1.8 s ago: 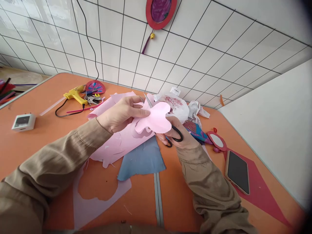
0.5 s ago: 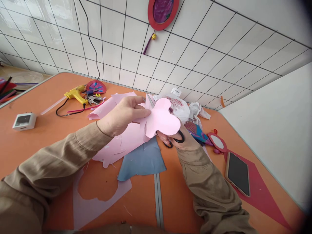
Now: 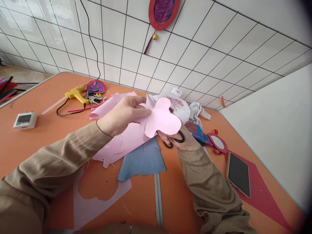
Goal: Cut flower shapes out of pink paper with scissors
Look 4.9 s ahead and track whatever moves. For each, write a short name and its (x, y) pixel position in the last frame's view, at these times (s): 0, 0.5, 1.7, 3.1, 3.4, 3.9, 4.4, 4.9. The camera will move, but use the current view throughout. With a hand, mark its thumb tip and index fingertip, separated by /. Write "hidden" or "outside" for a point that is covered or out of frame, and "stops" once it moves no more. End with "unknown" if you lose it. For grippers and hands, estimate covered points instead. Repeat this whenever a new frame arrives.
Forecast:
left hand: (153, 113)/(156, 109) (154, 113)/(155, 111) (155, 111)/(152, 111) (152, 111)/(147, 117) (153, 111)/(147, 118) (152, 110)/(142, 119) stops

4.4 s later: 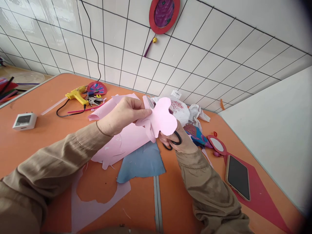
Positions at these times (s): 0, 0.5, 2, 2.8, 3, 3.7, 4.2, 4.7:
pink paper flower cutout: (158, 119) (158, 119) (159, 119) (159, 118) (159, 118) (158, 119) (157, 121) (149, 105)
black-handled scissors: (162, 125) (162, 125) (162, 124) (161, 125) (161, 125) (161, 127) (164, 130) (174, 129)
left hand: (152, 112)/(143, 121) (152, 112)/(143, 121) (151, 112)/(140, 120) (150, 112)/(140, 120) (150, 112)/(140, 119) (151, 112)/(141, 120) (153, 114)/(140, 118) (146, 99)/(138, 106)
right hand: (157, 131)/(163, 137) (157, 131)/(162, 137) (157, 131)/(162, 138) (155, 130)/(160, 138) (155, 130)/(162, 139) (162, 135)/(161, 142) (166, 135)/(161, 141) (178, 139)/(169, 138)

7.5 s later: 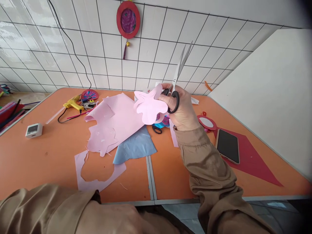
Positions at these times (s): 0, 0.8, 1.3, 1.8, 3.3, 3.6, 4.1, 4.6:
pink paper flower cutout: (150, 105) (148, 107) (145, 109) (132, 117) (128, 138) (127, 137) (124, 138) (117, 136)
black-handled scissors: (175, 83) (171, 84) (169, 86) (154, 95) (143, 110) (142, 111) (153, 101) (153, 105)
right hand: (155, 93)/(157, 88) (153, 96)/(155, 91) (150, 97)/(152, 91) (139, 109)/(141, 98) (133, 126)/(129, 107) (133, 127)/(129, 107) (139, 119)/(143, 108) (142, 122)/(142, 110)

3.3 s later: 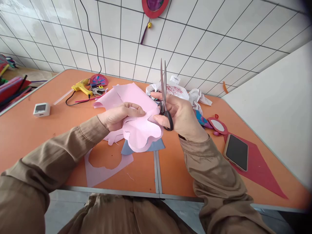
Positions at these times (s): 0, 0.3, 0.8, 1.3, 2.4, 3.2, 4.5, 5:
pink paper flower cutout: (142, 130) (142, 129) (138, 129) (132, 126) (148, 106) (141, 114) (136, 102) (139, 107)
black-handled scissors: (164, 102) (162, 103) (180, 93) (177, 98) (173, 96) (162, 99) (186, 89) (177, 94)
left hand: (149, 117)/(138, 118) (148, 116)/(135, 118) (146, 115)/(136, 118) (142, 116)/(133, 118) (141, 100)/(139, 106) (144, 110)/(140, 115) (141, 97)/(136, 102) (144, 103)/(141, 106)
right hand: (150, 119)/(148, 97) (149, 119)/(147, 97) (160, 112)/(165, 100) (160, 115)/(162, 102) (153, 107)/(159, 95) (149, 112)/(151, 102) (188, 105)/(166, 102) (156, 108)/(160, 95)

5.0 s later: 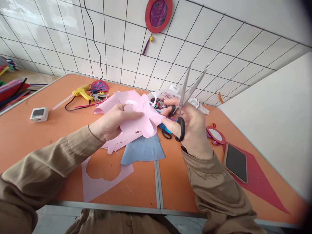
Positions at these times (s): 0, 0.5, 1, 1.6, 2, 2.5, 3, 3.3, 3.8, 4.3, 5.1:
pink paper flower cutout: (142, 116) (144, 119) (144, 117) (159, 116) (158, 114) (155, 118) (145, 134) (134, 145) (130, 156) (129, 160) (134, 163)
black-handled scissors: (181, 106) (177, 108) (171, 107) (190, 101) (187, 104) (182, 105) (166, 110) (160, 121) (161, 139) (159, 141) (155, 145)
left hand: (147, 113)/(144, 115) (148, 114)/(147, 119) (146, 113)/(143, 119) (148, 111)/(146, 119) (153, 114)/(147, 125) (146, 111)/(143, 103) (146, 122)/(146, 124) (138, 132)/(130, 138) (136, 141)/(128, 145) (137, 144)/(131, 150) (138, 154)/(147, 150)
right hand: (159, 118)/(164, 105) (159, 119)/(161, 108) (153, 120)/(158, 106) (169, 112)/(174, 98) (172, 112)/(173, 97) (164, 119)/(165, 104) (151, 127)/(151, 113) (149, 134)/(149, 121) (168, 134)/(156, 132) (172, 136)/(157, 135) (167, 140)/(153, 138)

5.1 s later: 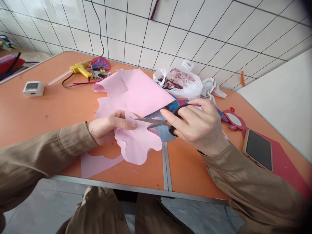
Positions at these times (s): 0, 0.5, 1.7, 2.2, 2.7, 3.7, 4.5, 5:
pink paper flower cutout: (137, 138) (139, 140) (136, 145) (133, 146) (133, 150) (131, 147) (133, 144) (134, 147)
black-handled scissors: (163, 122) (163, 123) (161, 127) (160, 128) (159, 129) (160, 128) stops
left hand: (142, 127)/(154, 126) (143, 127)/(154, 129) (134, 140)/(153, 136) (139, 120)/(148, 133) (139, 131)/(146, 134) (140, 132)/(145, 133) (138, 127)/(139, 130) (139, 128)/(145, 132)
right hand: (178, 115)/(160, 114) (168, 115)/(158, 118) (173, 115)/(161, 114) (171, 115)/(159, 117) (171, 118)/(157, 119) (172, 118)/(159, 118) stops

